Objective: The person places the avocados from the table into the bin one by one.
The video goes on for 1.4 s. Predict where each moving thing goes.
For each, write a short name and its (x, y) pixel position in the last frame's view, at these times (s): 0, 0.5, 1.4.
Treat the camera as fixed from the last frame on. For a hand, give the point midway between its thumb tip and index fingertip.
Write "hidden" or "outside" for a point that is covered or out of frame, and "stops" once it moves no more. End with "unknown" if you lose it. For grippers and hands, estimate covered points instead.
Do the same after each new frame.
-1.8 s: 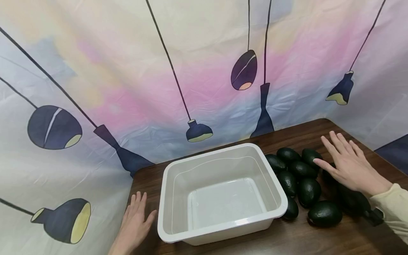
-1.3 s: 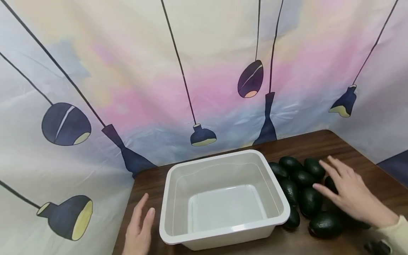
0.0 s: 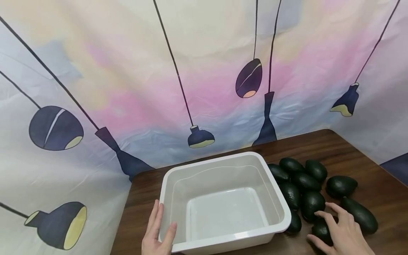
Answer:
dark green avocado: (323, 232) (321, 227) (305, 193)
right hand: (307, 226) (308, 225) (297, 191)

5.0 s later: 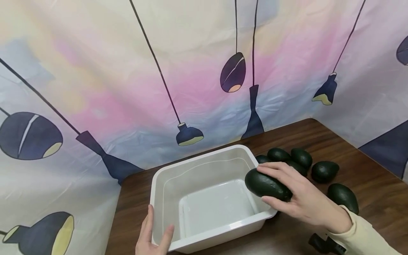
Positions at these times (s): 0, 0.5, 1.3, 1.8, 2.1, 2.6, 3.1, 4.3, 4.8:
dark green avocado: (267, 186) (261, 192) (258, 194) (241, 189) stops
dark green avocado: (343, 199) (343, 199) (343, 199) (343, 199) (343, 199) (343, 199) (338, 194) (344, 190) (337, 177)
right hand: (257, 185) (249, 191) (246, 194) (249, 192) (263, 183) (319, 170) (327, 188) (336, 182) (330, 170)

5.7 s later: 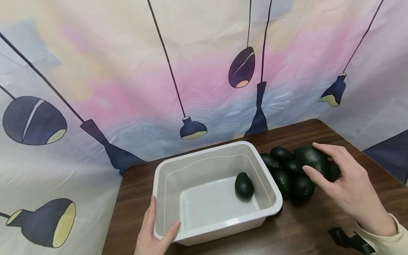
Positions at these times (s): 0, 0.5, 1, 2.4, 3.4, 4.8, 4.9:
dark green avocado: (312, 163) (283, 170) (265, 177) (250, 206) stops
left hand: (162, 207) (161, 207) (161, 207) (162, 207) (161, 208) (170, 202) (169, 203)
right hand: (305, 158) (272, 166) (252, 175) (248, 178) (329, 153) (320, 164) (320, 164)

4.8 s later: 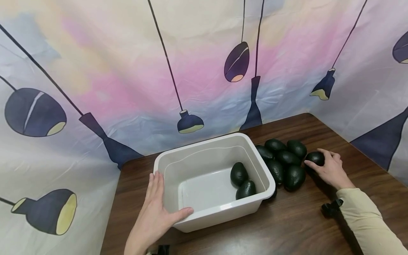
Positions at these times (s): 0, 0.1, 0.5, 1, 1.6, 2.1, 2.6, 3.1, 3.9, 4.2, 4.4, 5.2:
dark green avocado: (315, 159) (315, 159) (320, 159) (324, 149) (316, 134) (295, 134) (271, 142) (252, 157) (201, 200) stops
right hand: (310, 154) (311, 155) (314, 155) (318, 146) (311, 134) (296, 136) (270, 147) (249, 164) (245, 164) (265, 149) (282, 140) (296, 151)

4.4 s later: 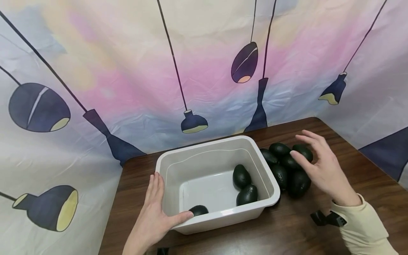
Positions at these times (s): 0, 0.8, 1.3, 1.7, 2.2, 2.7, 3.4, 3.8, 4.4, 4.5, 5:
dark green avocado: (298, 183) (298, 183) (298, 183) (298, 183) (297, 182) (297, 182) (300, 180) (303, 171) (302, 157) (301, 155) (291, 157)
right hand: (290, 145) (302, 156) (294, 173) (292, 176) (290, 176) (290, 178) (293, 176) (297, 167) (295, 155) (294, 154) (285, 156)

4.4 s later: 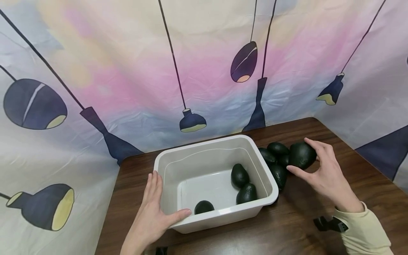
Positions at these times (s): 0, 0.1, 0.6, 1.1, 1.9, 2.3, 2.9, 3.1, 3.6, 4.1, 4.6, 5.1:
dark green avocado: (302, 157) (301, 154) (291, 156) (272, 161) (215, 200) stops
dark green avocado: (300, 153) (300, 153) (300, 153) (300, 153) (300, 153) (300, 153) (300, 153) (300, 153) (300, 151) (300, 151) (303, 149) (304, 141)
right hand: (293, 155) (293, 153) (284, 155) (265, 161) (261, 162) (290, 146) (306, 145) (300, 144) (294, 147) (293, 148) (297, 145) (296, 135)

